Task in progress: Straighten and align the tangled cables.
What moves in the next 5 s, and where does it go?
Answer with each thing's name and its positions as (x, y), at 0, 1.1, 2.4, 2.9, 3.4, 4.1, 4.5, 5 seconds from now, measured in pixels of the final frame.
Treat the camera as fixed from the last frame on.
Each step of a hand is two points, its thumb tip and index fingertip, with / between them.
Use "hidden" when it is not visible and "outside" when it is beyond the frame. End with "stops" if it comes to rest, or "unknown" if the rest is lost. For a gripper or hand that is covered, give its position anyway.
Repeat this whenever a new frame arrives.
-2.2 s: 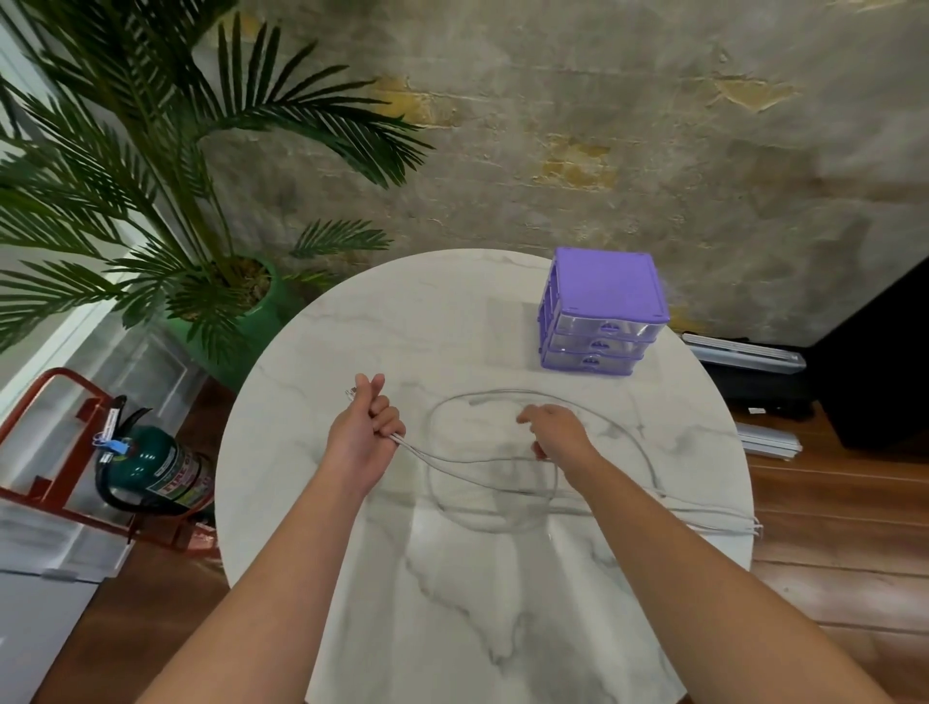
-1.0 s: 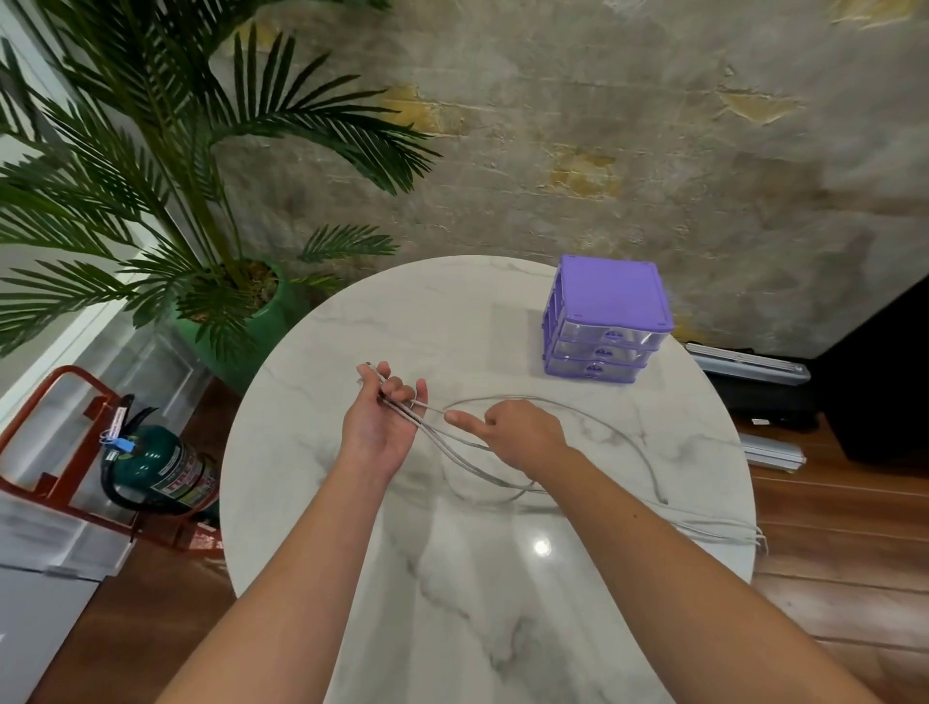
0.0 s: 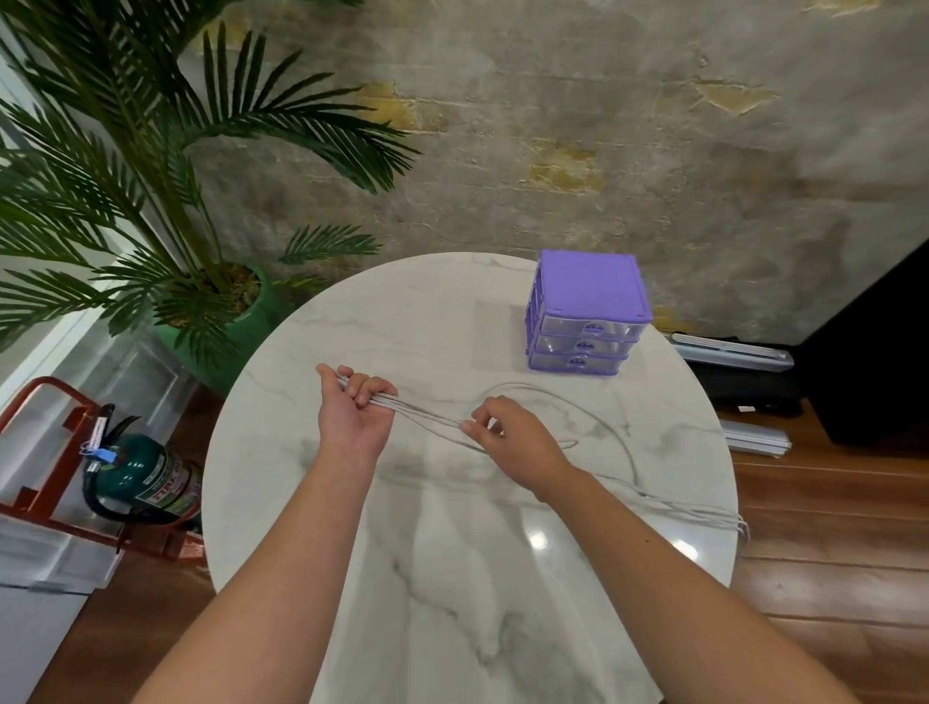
bundle of white cables: (515, 453) (530, 446) (525, 435) (538, 410) (551, 415) (567, 421) (576, 419) (589, 418)
left hand: (324, 360)/(348, 373) (294, 367)/(323, 379) (529, 431)/(513, 443) (516, 402)/(502, 416) (493, 394)/(479, 415) (464, 388)/(463, 409) (457, 392)/(454, 406) (472, 385)/(467, 402)
right hand: (461, 423)/(478, 434) (551, 424)/(571, 458) (532, 412)/(538, 445) (560, 435)/(557, 440) (616, 446)/(627, 467) (682, 474)/(689, 491) (721, 463)/(708, 472) (749, 425)/(745, 473)

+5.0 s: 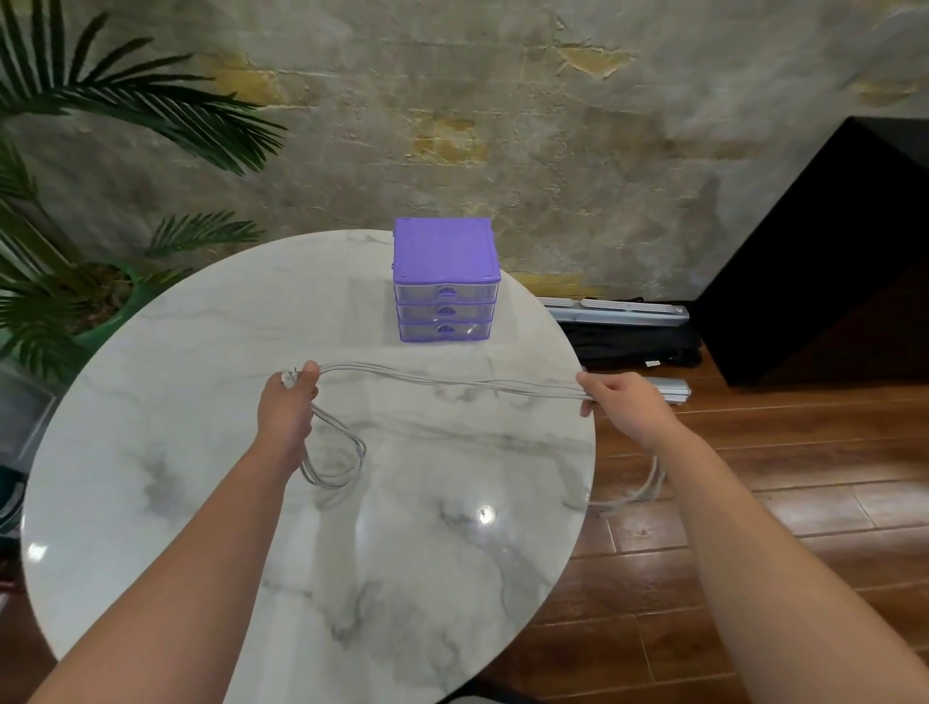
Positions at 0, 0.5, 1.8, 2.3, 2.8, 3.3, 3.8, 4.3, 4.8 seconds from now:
bundle of white cables: (433, 380) (436, 388) (426, 383) (421, 419) (390, 414) (354, 400) (330, 429) (362, 409) (369, 386)
left hand: (312, 361)/(311, 379) (328, 364)/(327, 382) (422, 349)/(411, 368) (226, 314)/(234, 358) (167, 326)/(171, 352) (141, 341)/(128, 358) (101, 357)/(90, 373) (128, 364)/(152, 358) (236, 365)/(225, 423)
right hand: (579, 369)/(581, 415) (580, 400)/(576, 427) (443, 333)/(448, 382) (512, 372)/(509, 411) (280, 363)/(285, 400) (402, 370)/(414, 416) (283, 395)/(294, 440) (235, 383)/(242, 409) (246, 383)/(266, 404)

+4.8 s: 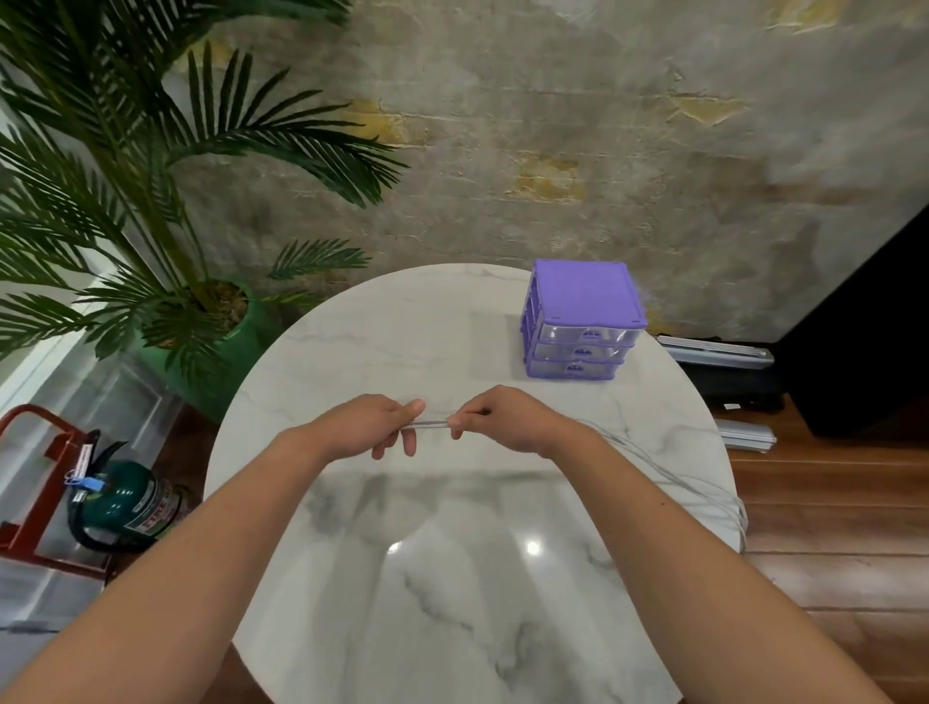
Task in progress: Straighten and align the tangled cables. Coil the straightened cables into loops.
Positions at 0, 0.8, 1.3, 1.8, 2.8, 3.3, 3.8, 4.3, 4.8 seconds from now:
bundle of white cables: (552, 428) (548, 428) (516, 410) (466, 426) (469, 412) (457, 416) (468, 414) (478, 417) (471, 422)
left hand: (425, 398)/(410, 453) (409, 408)/(389, 431) (346, 355)/(352, 376) (417, 355)/(428, 383) (446, 370)/(446, 394) (435, 378)/(443, 410) (442, 368)/(439, 401) (451, 368)/(449, 400) (448, 369)/(437, 400)
right hand: (440, 417)/(451, 437) (447, 385)/(466, 424) (519, 412)/(525, 427) (460, 423)/(464, 449) (467, 366)/(476, 401) (468, 374)/(463, 378) (459, 376)/(472, 379) (465, 364)/(483, 403) (472, 382)/(484, 404)

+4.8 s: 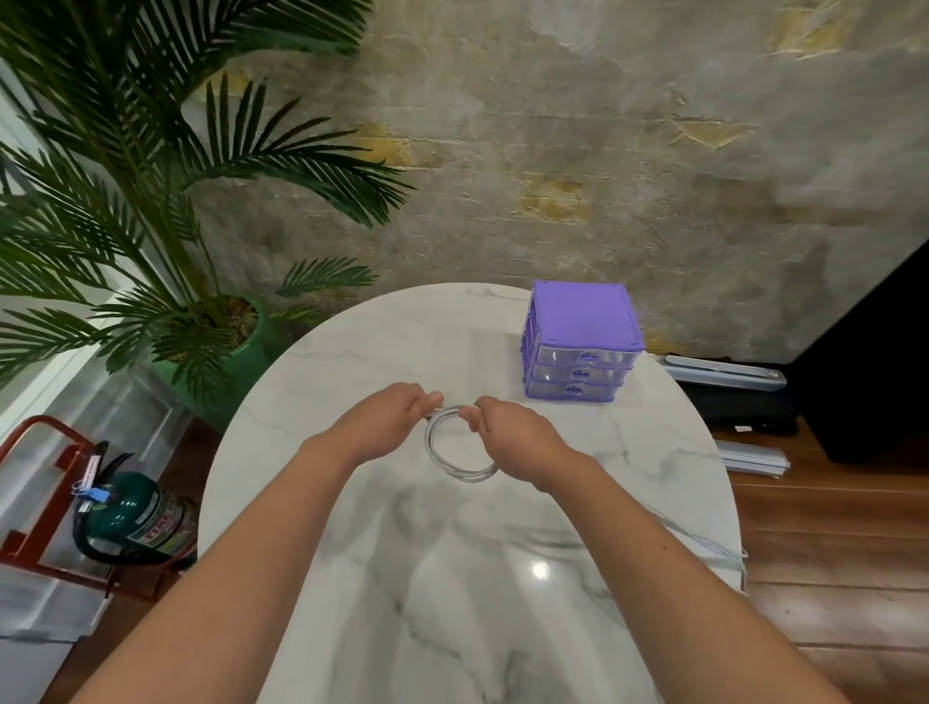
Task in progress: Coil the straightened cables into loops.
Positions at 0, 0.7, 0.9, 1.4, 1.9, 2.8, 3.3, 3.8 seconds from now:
bundle of white cables: (463, 444) (465, 433) (467, 430) (477, 424) (475, 418) (460, 422) stops
left hand: (440, 391)/(430, 422) (442, 406)/(446, 419) (446, 394)/(453, 404) (473, 409)/(465, 427) (457, 401)/(472, 402) (439, 367)/(449, 411) (437, 361)/(443, 402) (429, 362)/(435, 405)
right hand: (463, 405)/(477, 426) (478, 391)/(493, 406) (480, 391)/(493, 411) (483, 378)/(490, 405) (484, 371)/(488, 405) (469, 381)/(467, 403) (463, 375)/(466, 393) (452, 386)/(487, 421)

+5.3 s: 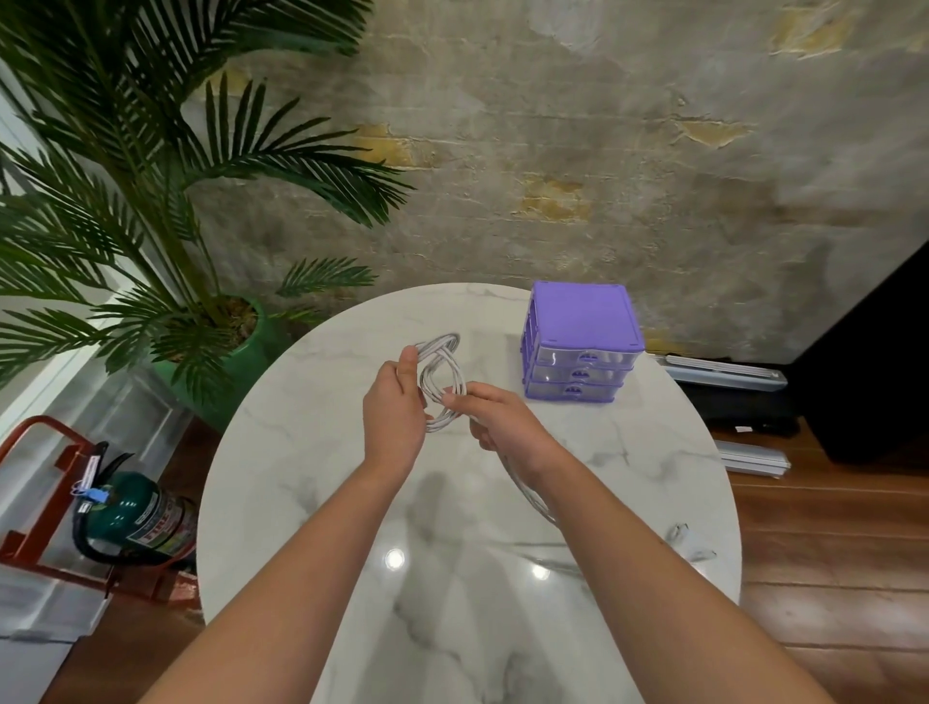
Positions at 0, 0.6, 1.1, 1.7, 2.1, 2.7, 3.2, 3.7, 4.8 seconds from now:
bundle of white cables: (444, 390) (447, 393) (454, 399) (433, 407) (444, 399) (433, 389) (431, 386) stops
left hand: (403, 343)/(417, 377) (414, 338)/(430, 368) (420, 347)/(430, 382) (395, 350)/(394, 392) (391, 340)/(383, 381) (363, 331)/(358, 379) (353, 322)/(354, 365) (345, 312)/(348, 353) (382, 335)/(395, 376)
right hand: (442, 395)/(438, 409) (452, 391)/(443, 387) (428, 390)/(424, 404) (460, 380)/(449, 387) (485, 406)/(473, 391) (495, 390)/(531, 403) (535, 382)/(543, 418) (476, 469)/(501, 475) (425, 390)/(432, 415)

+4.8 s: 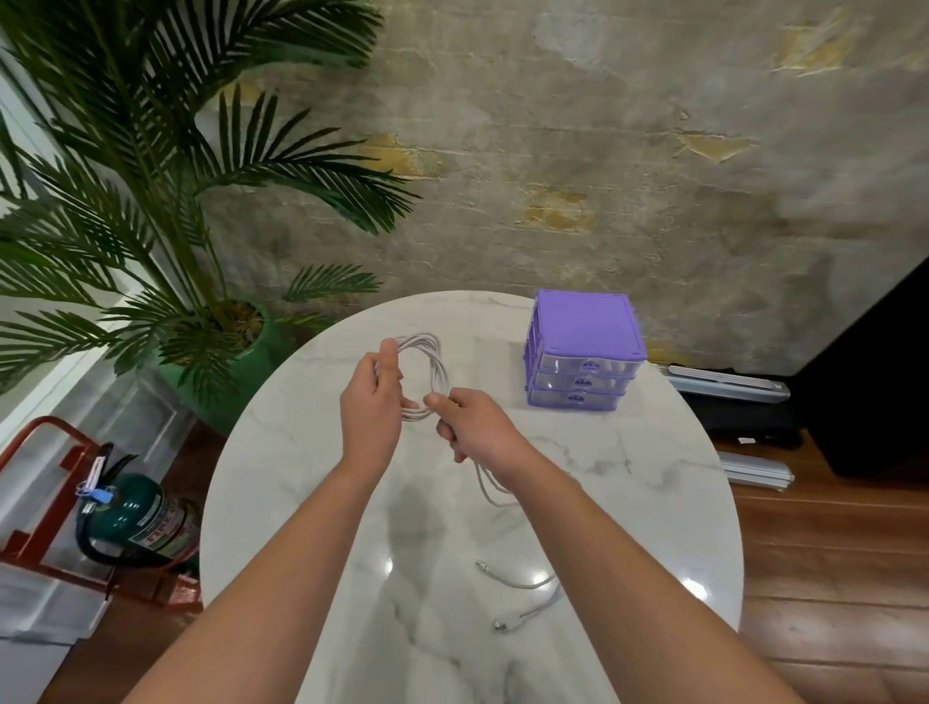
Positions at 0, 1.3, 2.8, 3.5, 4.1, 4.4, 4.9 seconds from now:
bundle of white cables: (430, 389) (420, 401) (422, 410) (418, 403) (435, 424) (457, 447) (450, 446)
left hand: (389, 340)/(400, 380) (413, 340)/(401, 374) (404, 351)/(399, 389) (410, 349)/(397, 381) (435, 369)/(444, 400) (460, 415)/(451, 419) (483, 403)/(455, 418)
right hand: (430, 395)/(437, 419) (434, 409)/(432, 417) (450, 391)/(457, 410) (444, 392)/(455, 390) (466, 383)/(475, 414) (471, 368)/(508, 413) (474, 367)/(499, 402)

